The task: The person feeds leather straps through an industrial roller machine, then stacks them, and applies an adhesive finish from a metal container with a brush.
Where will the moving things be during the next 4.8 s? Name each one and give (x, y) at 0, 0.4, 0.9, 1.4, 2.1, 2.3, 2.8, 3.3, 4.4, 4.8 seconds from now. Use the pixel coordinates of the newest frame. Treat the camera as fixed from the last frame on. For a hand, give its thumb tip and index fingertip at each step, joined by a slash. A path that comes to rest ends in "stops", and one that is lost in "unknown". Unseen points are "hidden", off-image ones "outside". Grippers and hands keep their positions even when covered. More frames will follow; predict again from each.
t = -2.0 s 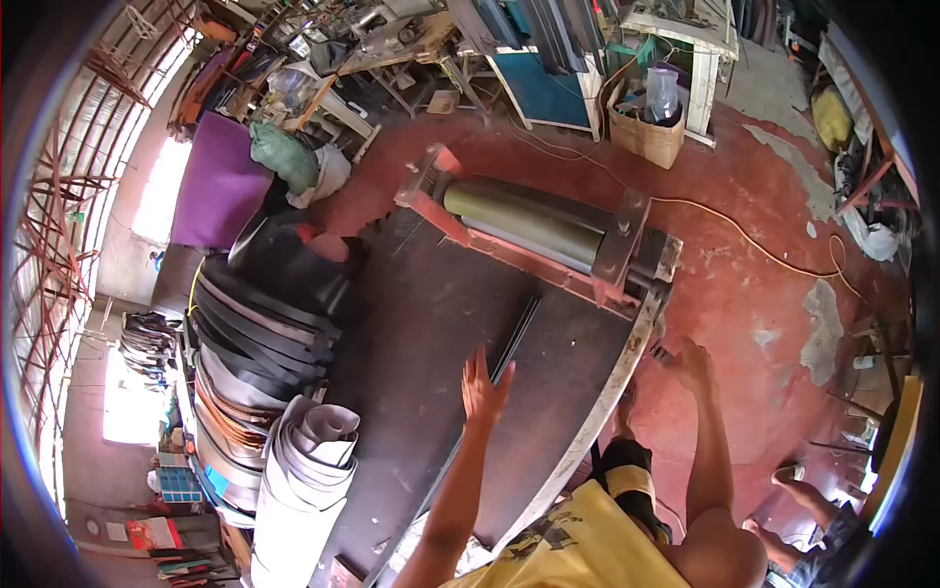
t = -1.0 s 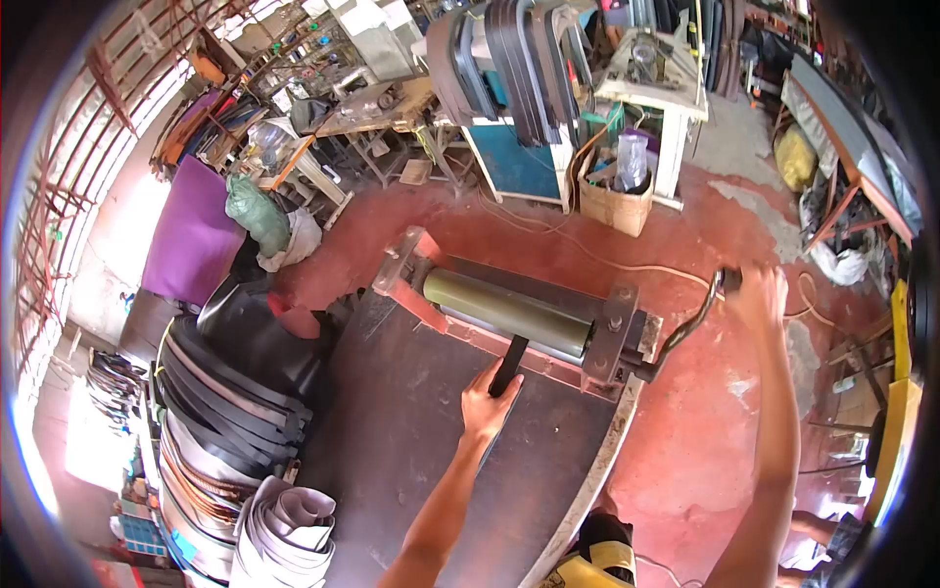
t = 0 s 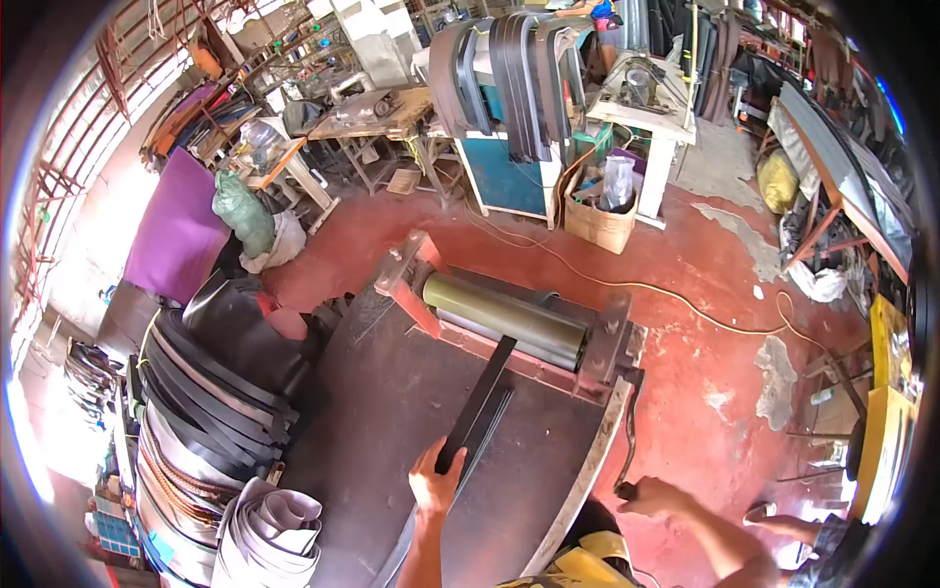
metal crank handle of roller machine: (632, 438) (651, 353) (685, 338) (645, 425) (635, 440) (658, 416) (642, 365) (636, 443) (632, 415) (631, 407)
long black leather strap: (445, 460) (449, 449) (475, 400) (489, 377) (499, 355) (500, 346) (506, 325) (557, 277) (470, 358) (386, 504)
left hand: (462, 452)/(443, 440) (462, 455)/(443, 442) (462, 459)/(444, 446) (460, 468)/(442, 454) (470, 479)/(453, 465) (472, 470)/(455, 457) (548, 282)/(542, 240) (551, 292)/(535, 287) (380, 537)/(352, 504) outside
right hand: (621, 514)/(644, 506) (669, 332)/(677, 329) (724, 322)/(723, 322) (658, 500)/(664, 491) (629, 513)/(638, 503) (684, 470)/(693, 457) (667, 346)/(666, 339) (643, 503)/(652, 497) (616, 455)/(615, 432) (627, 450)/(638, 438)

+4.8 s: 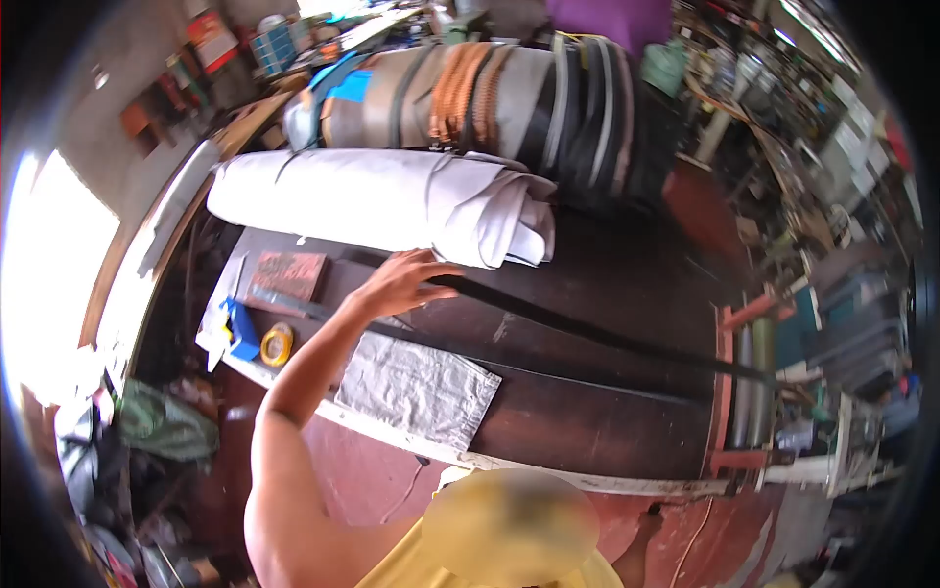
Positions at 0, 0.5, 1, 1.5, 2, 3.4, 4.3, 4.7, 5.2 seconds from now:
metal crank handle of roller machine: (679, 501) (678, 508) (680, 509) (752, 511) (660, 499) (664, 499) (695, 508) (714, 502) (752, 511)
long black leather strap: (566, 323) (485, 323) (481, 312) stops
long black leather strap: (470, 360) (470, 360) (470, 360) (550, 367) (662, 397) (684, 401) (704, 403) (706, 402) (731, 408)
left hand: (453, 297)/(459, 272) (317, 274)/(321, 258) (530, 353)/(537, 342) (668, 406)/(673, 387) (722, 417)/(729, 399) (702, 415)/(710, 397) (688, 415)/(692, 395) (684, 415)/(692, 397) (680, 415)/(686, 398)
right hand: (643, 512)/(650, 516) (642, 522)/(654, 521) (641, 520)/(652, 521) (750, 541)/(756, 541) (648, 504)/(648, 509) (656, 503)/(654, 507) (651, 536)/(648, 540) (727, 518)/(730, 517) (734, 550)/(734, 547)

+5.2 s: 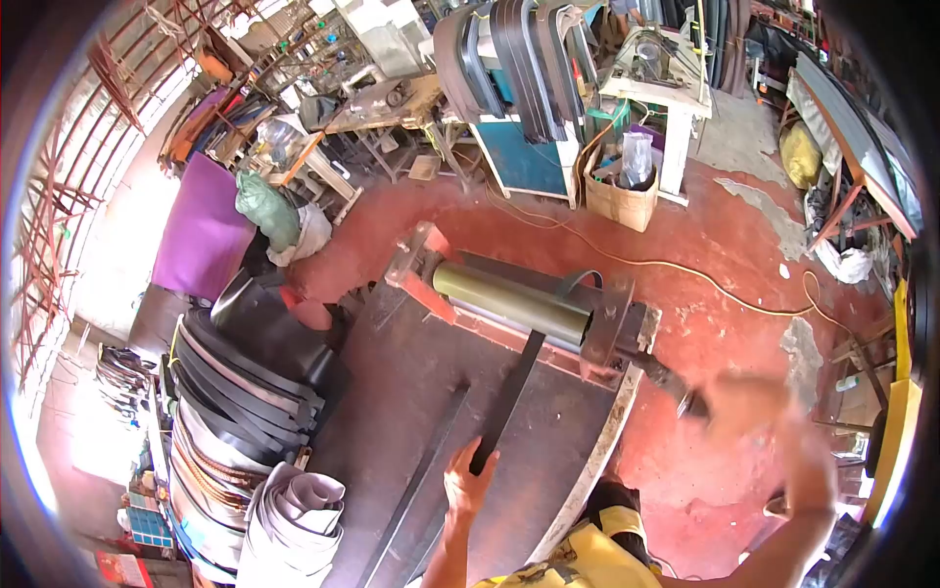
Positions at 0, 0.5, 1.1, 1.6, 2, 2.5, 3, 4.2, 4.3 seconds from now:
metal crank handle of roller machine: (667, 381) (637, 411) (670, 327) (660, 400) (667, 320) (651, 385) (645, 404) (682, 317) (672, 343)
long black leather strap: (530, 350) (532, 344) (584, 280) (611, 235) (523, 238) (400, 489) (398, 536) (418, 533) (418, 533)
long black leather strap: hidden hidden hidden hidden hidden (440, 537) (440, 537) (457, 519) (467, 508)
left hand: (495, 454)/(479, 440) (490, 436)/(472, 421) (577, 291)/(560, 284) (586, 196)/(571, 186) (449, 294)/(425, 270) outside/(318, 579) outside (498, 433)/(481, 417) (508, 417)/(491, 400)
right hand: (704, 436)/(707, 417) (631, 452)/(634, 446) (699, 311)/(698, 302) (688, 440)/(687, 435) (678, 320)/(680, 315) (645, 434)/(650, 425) (644, 451)/(649, 436) (705, 286)/(711, 281) (678, 331)/(680, 326)

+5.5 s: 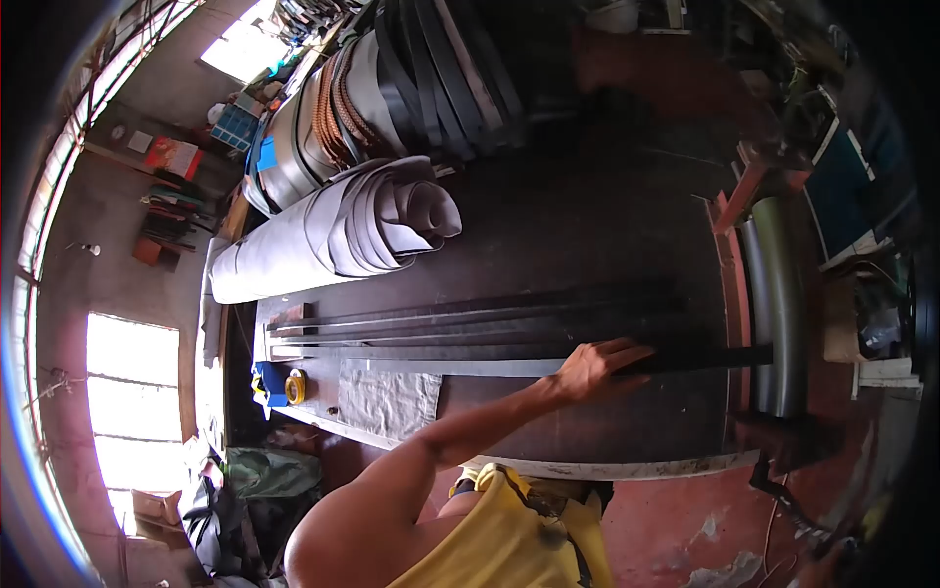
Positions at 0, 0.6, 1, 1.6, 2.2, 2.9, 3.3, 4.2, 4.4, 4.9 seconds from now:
metal crank handle of roller machine: (786, 501) (740, 518) (730, 470) (786, 478) (794, 509) (730, 528) (752, 458) (781, 468) (742, 448) (720, 475)
long black leather strap: (529, 367) (557, 367) (587, 368) (653, 362) (718, 356) (752, 345) (783, 345) (830, 272) (692, 262) (469, 302)
left hand: (642, 380)/(650, 346) (613, 387)/(622, 353) (613, 388)/(622, 357) (606, 384)/(615, 356) (603, 388)/(609, 362) (834, 374)/(842, 351) (795, 368)/(795, 340) (843, 305)/(840, 253) (490, 325)/(491, 275) (307, 337)/(306, 319)
right hand: (803, 551)/(809, 547) (688, 578)/(714, 558) (703, 484)/(719, 474) (785, 481)/(789, 478) (803, 542)/(818, 532) (650, 573)/(666, 569) (763, 473)/(766, 474) (800, 479)/(803, 478) (709, 467)/(722, 459) (668, 489)/(682, 488)

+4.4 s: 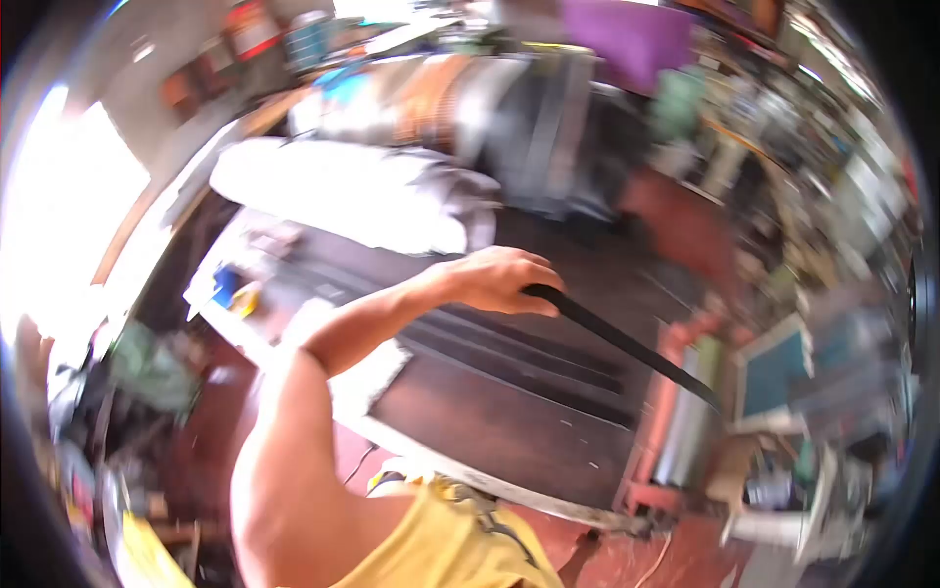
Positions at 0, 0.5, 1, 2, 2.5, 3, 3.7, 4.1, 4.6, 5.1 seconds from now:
metal crank handle of roller machine: (617, 529) (602, 535) (596, 538) (623, 540) (655, 560) (571, 528) (572, 525) (682, 560) (619, 551) (589, 530)
long black leather strap: (646, 356) (453, 311) (414, 308) hidden hidden hidden hidden hidden hidden hidden
long black leather strap: hidden (396, 327) (396, 327) (523, 387) (553, 401) (584, 411) (587, 413) (606, 420) (620, 423) (643, 432)
left hand: (552, 315)/(559, 288) (313, 260)/(319, 245) (309, 265)/(313, 252) (619, 433)/(629, 415) (645, 440)/(654, 424) (629, 435)/(639, 419) (599, 428)/(610, 410) (589, 426)/(600, 408) (576, 421)/(587, 402) (561, 418)/(577, 401)
right hand: (583, 536)/(596, 534) (551, 536)/(562, 538) (547, 537)/(562, 540) (637, 547)/(636, 548) (638, 584)/outside (535, 528)/(537, 531) (542, 525)/(540, 533) outside (552, 576)/(553, 578) (566, 529)/(564, 535)

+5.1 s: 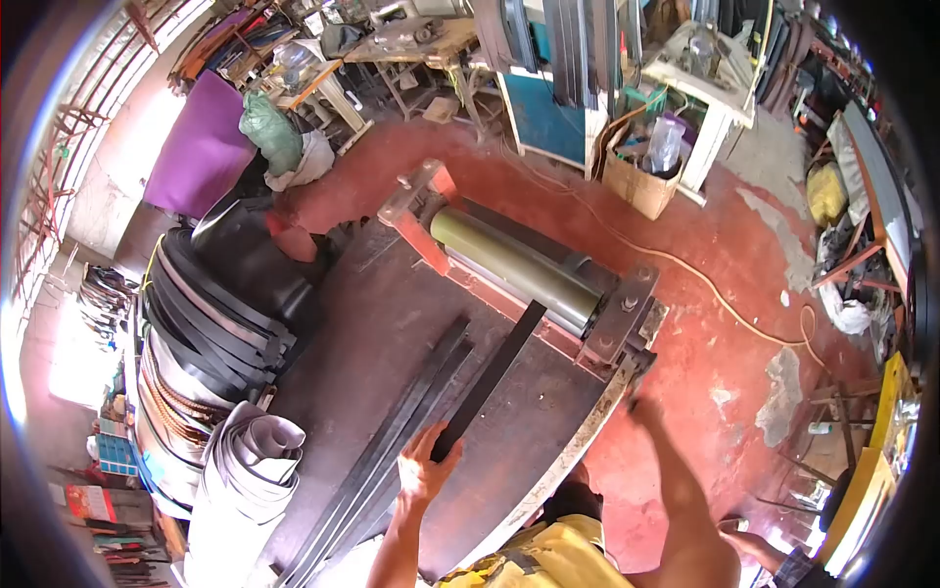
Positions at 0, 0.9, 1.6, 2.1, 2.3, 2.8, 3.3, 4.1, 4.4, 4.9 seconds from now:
metal crank handle of roller machine: (636, 382) (623, 403) (641, 369) (700, 342) (679, 281) (640, 374) (640, 392) (632, 425) (659, 409) (635, 377)
long black leather strap: (507, 353) (536, 312) (600, 253) (628, 212) (619, 117) (317, 491) (310, 553) hidden hidden hidden
long black leather strap: hidden hidden hidden hidden hidden (420, 477) (420, 477) (420, 477) (420, 477) (403, 464)
left hand: (456, 446)/(442, 426) (446, 450)/(436, 440) (581, 277)/(569, 266) (613, 179)/(603, 179) (614, 137)/(600, 130) (297, 540)/(283, 514) (276, 587)/(267, 578) (448, 456)/(430, 437) (490, 406)/(473, 388) (486, 380)/(472, 367)
right hand: (626, 409)/(632, 410) (603, 456)/(602, 450) (657, 366)/(659, 361) (751, 344)/(754, 333) (690, 303)/(695, 302) (618, 419)/(631, 419) (621, 425)/(638, 422) (623, 479)/(637, 464) (685, 439)/(703, 425) (634, 391)/(637, 393)

